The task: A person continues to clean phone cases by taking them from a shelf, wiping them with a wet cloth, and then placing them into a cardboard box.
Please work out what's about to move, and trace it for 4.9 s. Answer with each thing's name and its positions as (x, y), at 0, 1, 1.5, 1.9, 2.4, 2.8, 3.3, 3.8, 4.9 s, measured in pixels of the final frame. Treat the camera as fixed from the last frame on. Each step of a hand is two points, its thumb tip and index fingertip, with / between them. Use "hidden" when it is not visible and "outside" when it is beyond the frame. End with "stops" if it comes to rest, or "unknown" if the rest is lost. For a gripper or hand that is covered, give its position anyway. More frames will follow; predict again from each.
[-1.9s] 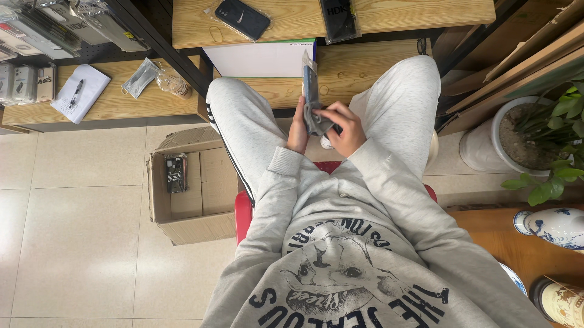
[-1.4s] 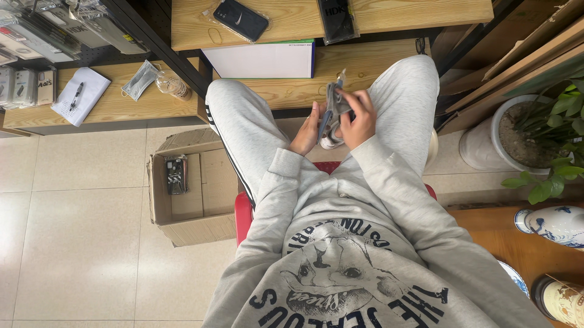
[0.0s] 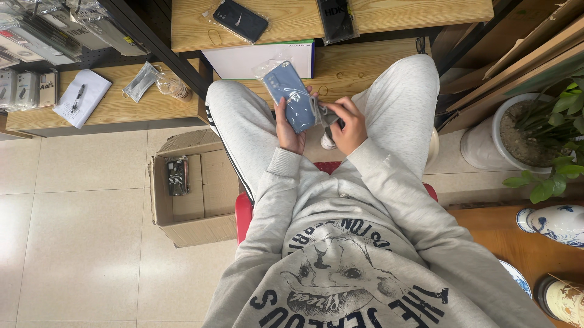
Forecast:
blue phone case in clear wrapper: (291, 97) (313, 101) (327, 109) (320, 104) (306, 100) (315, 103) (326, 114) (326, 117) (316, 104)
gray cleaning cloth: (327, 117) (340, 107) (355, 97) (344, 102) (337, 104) (322, 114) (336, 102) stops
left hand: (284, 96)/(283, 87) (305, 100)/(307, 96) (319, 106)/(322, 102) (311, 102)/(312, 97) (296, 97)/(296, 89) (301, 96)/(315, 94) (318, 104)/(329, 104) (323, 101)/(333, 95) (310, 104)/(299, 94)
right hand: (333, 115)/(321, 105) (341, 105)/(336, 97) (354, 97)/(351, 85) (344, 101)/(341, 94) (342, 105)/(336, 94) (333, 116)/(321, 104) (342, 108)/(335, 94) stops

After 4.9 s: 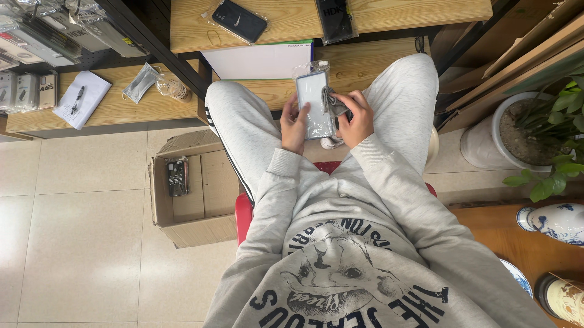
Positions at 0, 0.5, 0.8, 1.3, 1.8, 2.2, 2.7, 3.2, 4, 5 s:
blue phone case in clear wrapper: (315, 104) (309, 102) (327, 110) (333, 114) (334, 121) (334, 117) (328, 120) (324, 108) (336, 123) (303, 92)
gray cleaning cloth: (334, 105) (325, 113) (345, 98) (348, 92) (340, 94) (344, 91) (330, 102) (316, 118) (369, 85) (335, 116)
left hand: (309, 104)/(298, 94) (299, 104)/(290, 92) (314, 108)/(309, 93) (327, 112)/(324, 96) (335, 120)/(334, 101) (334, 112)/(333, 95) (312, 96)/(333, 93) (300, 98)/(319, 92) (329, 103)/(337, 96) (290, 94)/(283, 89)
right hand: (344, 110)/(331, 95) (338, 118)/(321, 107) (353, 105)/(343, 89) (355, 100)/(348, 85) (349, 102)/(340, 88) (352, 97)/(346, 82) (341, 108)/(328, 94) (331, 118)/(313, 109) (368, 90)/(371, 80) (321, 110)/(326, 102)

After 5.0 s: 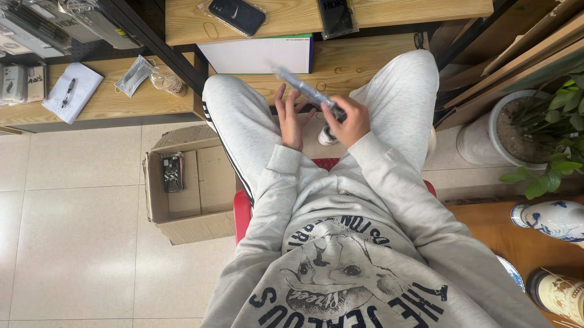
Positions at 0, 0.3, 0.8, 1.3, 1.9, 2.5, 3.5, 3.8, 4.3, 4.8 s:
blue phone case in clear wrapper: (305, 89) (324, 51) (324, 25) (332, 23) stops
black phone case in clear wrapper: (236, 14) (236, 14) (236, 14) hidden hidden (252, 15) (292, 92) (295, 100) (320, 106) (308, 102)
gray cleaning cloth: (337, 114) (345, 96) (337, 44) (343, 36) (267, 52) (287, 57) (326, 126) (349, 112) (345, 99) (318, 116)
left hand: (292, 91)/(284, 86) (291, 98)/(290, 91) (300, 101)/(300, 93) (301, 99)/(307, 93) (301, 99)/(307, 94) (297, 100)/(304, 94) (295, 98)/(295, 87) (295, 102)/(305, 90) (307, 101)/(312, 99) (296, 92)/(309, 92)
right hand: (322, 107)/(327, 100) (346, 61)/(346, 67) (344, 14)/(346, 27) (349, 14)/(364, 6) (255, 34)/(255, 42) (276, 36)/(290, 51) (311, 132)/(315, 122) (352, 93)/(353, 91) (340, 99)/(340, 92) (337, 117)/(317, 112)

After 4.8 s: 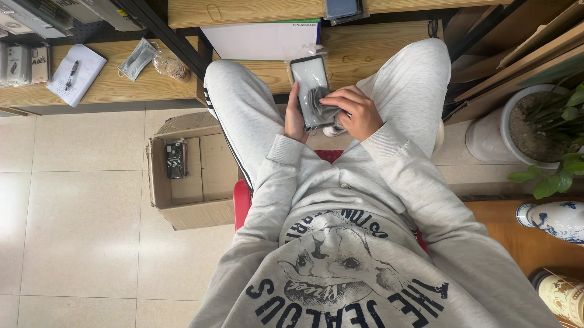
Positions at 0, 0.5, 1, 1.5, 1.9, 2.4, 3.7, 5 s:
black phone case in clear wrapper: (312, 91) (335, 103) (320, 96) (335, 106) (337, 113) (328, 103) (320, 95) (314, 93)
gray cleaning cloth: (323, 106) (348, 79) (324, 105) (355, 78) (346, 82) (320, 111) (321, 106) (323, 105)
left hand: (301, 80)/(314, 80) (326, 87)/(331, 88) (303, 82)/(320, 79) (329, 89)/(346, 103) (347, 98)/(351, 97) (302, 86)/(326, 87) (309, 85)/(324, 85) (301, 82)/(316, 80)
right hand: (342, 107)/(322, 102) (365, 90)/(351, 75) (342, 110)/(324, 103) (362, 86)/(357, 75) (354, 90)/(348, 79) (338, 111)/(319, 105) stops

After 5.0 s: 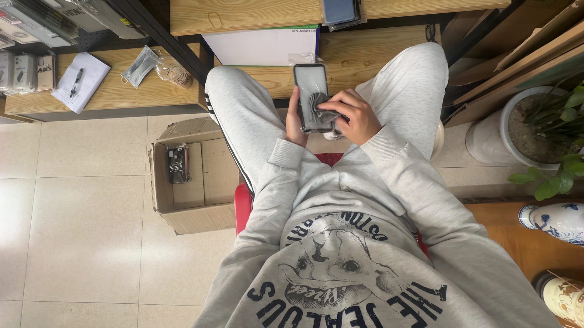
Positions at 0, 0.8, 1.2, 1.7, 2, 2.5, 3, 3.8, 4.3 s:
black phone case in clear wrapper: (312, 97) (330, 106) (334, 111) (337, 114) (336, 112) (336, 117) (331, 112) (329, 108) (329, 103)
gray cleaning cloth: (321, 108) (351, 81) (351, 81) (349, 79) (354, 80) (337, 89) (325, 101) (325, 100) (320, 108)
left hand: (300, 87)/(314, 84) (324, 92)/(340, 92) (337, 90)/(336, 94) (329, 100)/(331, 100) (329, 99)/(331, 98) (345, 90)/(342, 94) (308, 88)/(337, 92) (302, 91)/(336, 97) (311, 89)/(334, 95)
right hand: (338, 113)/(319, 108) (361, 86)/(350, 76) (358, 88)/(351, 78) (357, 90)/(352, 76) (361, 88)/(359, 77) (348, 97)/(336, 87) (341, 107)/(322, 100) (343, 107)/(324, 98) (340, 111)/(317, 103)

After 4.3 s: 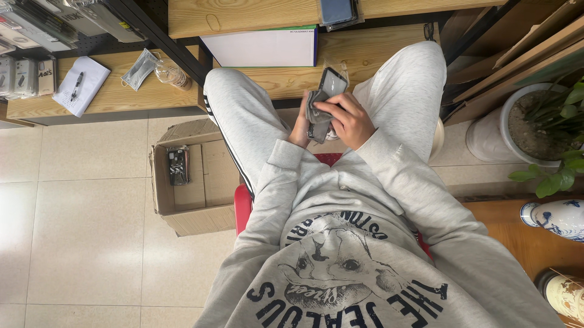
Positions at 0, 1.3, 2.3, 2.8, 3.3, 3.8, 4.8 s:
black phone case in clear wrapper: (327, 103) (322, 98) (325, 103) (306, 91) (332, 103) (324, 94) (328, 98)
gray cleaning cloth: (318, 108) (332, 98) (341, 80) (321, 110) (346, 80) (323, 102) (330, 94)
left hand: (309, 90)/(332, 95) (310, 89)/(309, 71) (325, 95)/(316, 83) (293, 88)/(294, 80) (324, 93)/(327, 81) (306, 91)/(313, 81) (316, 91)/(329, 82)
right hand: (337, 110)/(315, 103) (346, 102)/(329, 90) (357, 92)/(343, 78) (339, 112)/(319, 107) (361, 93)/(345, 76) (341, 107)/(320, 100) (343, 101)/(329, 91)

